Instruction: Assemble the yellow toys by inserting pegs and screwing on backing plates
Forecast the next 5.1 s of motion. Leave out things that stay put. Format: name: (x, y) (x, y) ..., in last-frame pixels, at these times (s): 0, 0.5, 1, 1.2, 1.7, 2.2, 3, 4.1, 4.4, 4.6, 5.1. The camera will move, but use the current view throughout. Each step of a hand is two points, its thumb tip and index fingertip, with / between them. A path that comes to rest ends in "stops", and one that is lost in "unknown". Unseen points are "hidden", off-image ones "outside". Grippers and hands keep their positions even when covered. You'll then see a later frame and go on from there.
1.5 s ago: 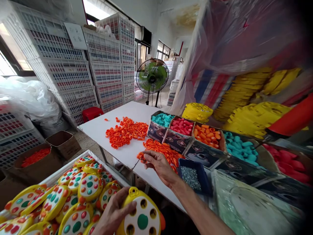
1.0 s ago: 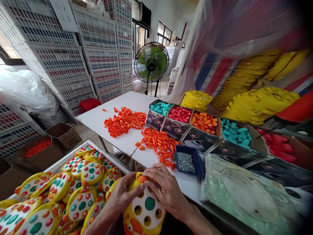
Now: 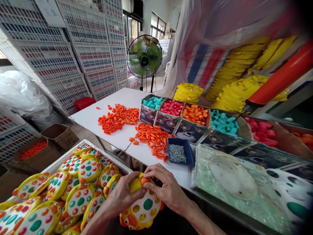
yellow duck toy shell with white face: (142, 205) (144, 209) (142, 209) (142, 207) (141, 205) (141, 204) (137, 201) (137, 196) (137, 197) stops
orange plastic foot piece: (145, 181) (147, 183) (143, 178) (144, 170) (147, 158) (148, 156) (143, 158) (140, 166) (140, 168) (139, 168) (138, 167)
left hand: (145, 189)/(146, 183) (145, 194)/(146, 182) (143, 192)/(145, 180) (143, 193)/(145, 178) (141, 191)/(142, 181) (142, 191)/(143, 181) (138, 185)/(137, 177) (136, 179)/(136, 171) (136, 182)/(136, 173) (137, 182)/(137, 174) (138, 183)/(139, 172)
right hand: (144, 186)/(144, 181) (144, 187)/(145, 180) (143, 185)/(139, 178) (143, 176)/(141, 169) (150, 156)/(148, 156) (152, 153)/(151, 153) (145, 157)/(145, 157) (142, 162)/(140, 162) (140, 162)/(137, 163) (138, 164)/(136, 165) (136, 170)/(134, 166)

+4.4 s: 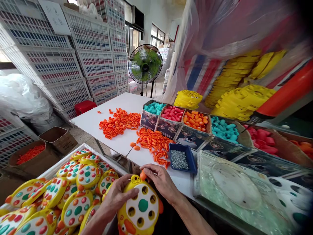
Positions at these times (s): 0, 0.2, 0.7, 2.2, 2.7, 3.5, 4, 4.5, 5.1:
yellow duck toy shell with white face: (140, 206) (140, 206) (141, 207) (131, 195) (130, 193) (127, 190) (138, 201) (147, 212) (149, 221)
orange plastic foot piece: (143, 175) (142, 175) (141, 174) (135, 148) hidden hidden (144, 151) stops
orange plastic foot piece: hidden hidden hidden hidden (121, 134) (124, 140) (135, 175) (146, 183) (150, 190)
left hand: (139, 189)/(138, 180) (139, 190)/(139, 181) (141, 191)/(141, 179) (128, 182)/(130, 175) unknown
right hand: (143, 168)/(140, 169) (141, 170)/(139, 172) (139, 177)/(136, 172) (133, 143)/(130, 140) (119, 135)/(120, 132) (123, 142)/(122, 139) (134, 179)/(132, 172) (146, 187)/(141, 179) (151, 195)/(144, 185)

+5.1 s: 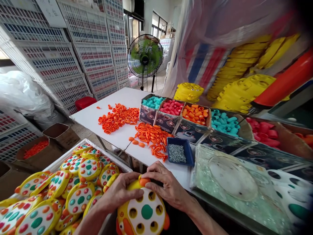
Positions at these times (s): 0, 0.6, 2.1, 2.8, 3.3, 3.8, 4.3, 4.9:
yellow duck toy shell with white face: (143, 210) (143, 211) (143, 213) (145, 204) (145, 208) (144, 205) (144, 205) (132, 204)
orange plastic foot piece: (145, 181) (146, 184) (150, 188) (149, 183) (149, 183) (150, 183) (148, 183) (137, 184)
left hand: (145, 193)/(147, 184) (145, 194)/(146, 185) (146, 199)/(148, 195) (148, 193)/(149, 179) (148, 193)/(149, 180) (148, 192)/(148, 179) (146, 193)/(147, 186) (135, 194)/(137, 189)
right hand: (145, 186)/(139, 177) (147, 188)/(140, 179) (148, 192)/(145, 185) (149, 188)/(149, 178) (149, 187)/(148, 179) (151, 189)/(151, 181) (147, 187)/(148, 182) (135, 189)/(136, 185)

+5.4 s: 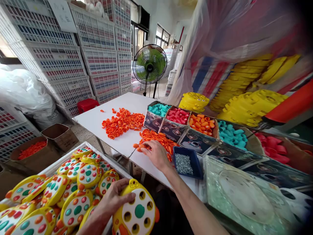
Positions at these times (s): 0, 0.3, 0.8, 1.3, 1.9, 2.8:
yellow duck toy shell with white face: (136, 210) (132, 209) (132, 209) (135, 206) (136, 208) (142, 214)
orange plastic foot piece: hidden hidden (135, 144) (135, 141) (136, 180) (146, 189)
left hand: (138, 195)/(137, 189) (132, 194)/(132, 186) (131, 197)/(131, 189) (132, 197)/(132, 189) (139, 191)/(139, 181) (144, 201)/(146, 190)
right hand: (142, 149)/(142, 148) (133, 135)/(134, 133) (133, 146)/(133, 146) (136, 142)/(135, 139) (137, 184)/(132, 178) (143, 193)/(143, 182)

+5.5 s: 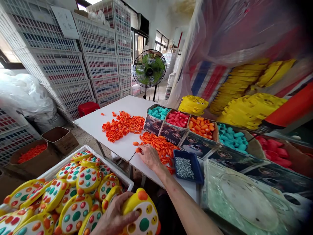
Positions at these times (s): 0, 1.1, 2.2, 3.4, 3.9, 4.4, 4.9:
yellow duck toy shell with white face: (141, 217) (141, 217) (144, 221) hidden (137, 215) (136, 211) (161, 221)
orange plastic foot piece: (146, 158) (146, 158) (146, 165) hidden hidden hidden (146, 159)
orange plastic foot piece: (138, 150) hidden (147, 156) stops
orange plastic foot piece: (142, 195) (143, 195) (145, 198) hidden (136, 185) (134, 181) (166, 187)
right hand: (139, 151)/(138, 151) (139, 146)/(138, 145) (151, 169)/(149, 164) (135, 152)/(133, 151) (134, 151)/(133, 152) (141, 171)/(139, 166) (180, 213)/(173, 195)

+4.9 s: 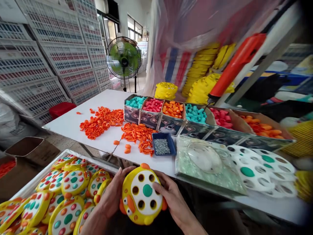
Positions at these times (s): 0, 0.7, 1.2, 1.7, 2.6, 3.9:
yellow duck toy shell with white face: (143, 194) (168, 192) (234, 154) (210, 150) (215, 150) (215, 150)
orange plastic foot piece: (145, 166) (192, 180) hidden hidden hidden (249, 165)
left hand: (123, 167)/(135, 168) (155, 178)/(153, 167) (204, 182)/(194, 170) (214, 162)/(213, 154) (232, 119)/(229, 115) (223, 186)/(223, 180)
right hand: (154, 182)/(150, 171) (198, 192)/(183, 175) (237, 177)/(233, 160) (216, 164)/(214, 149) (249, 118)/(249, 115) (231, 186)/(228, 176)

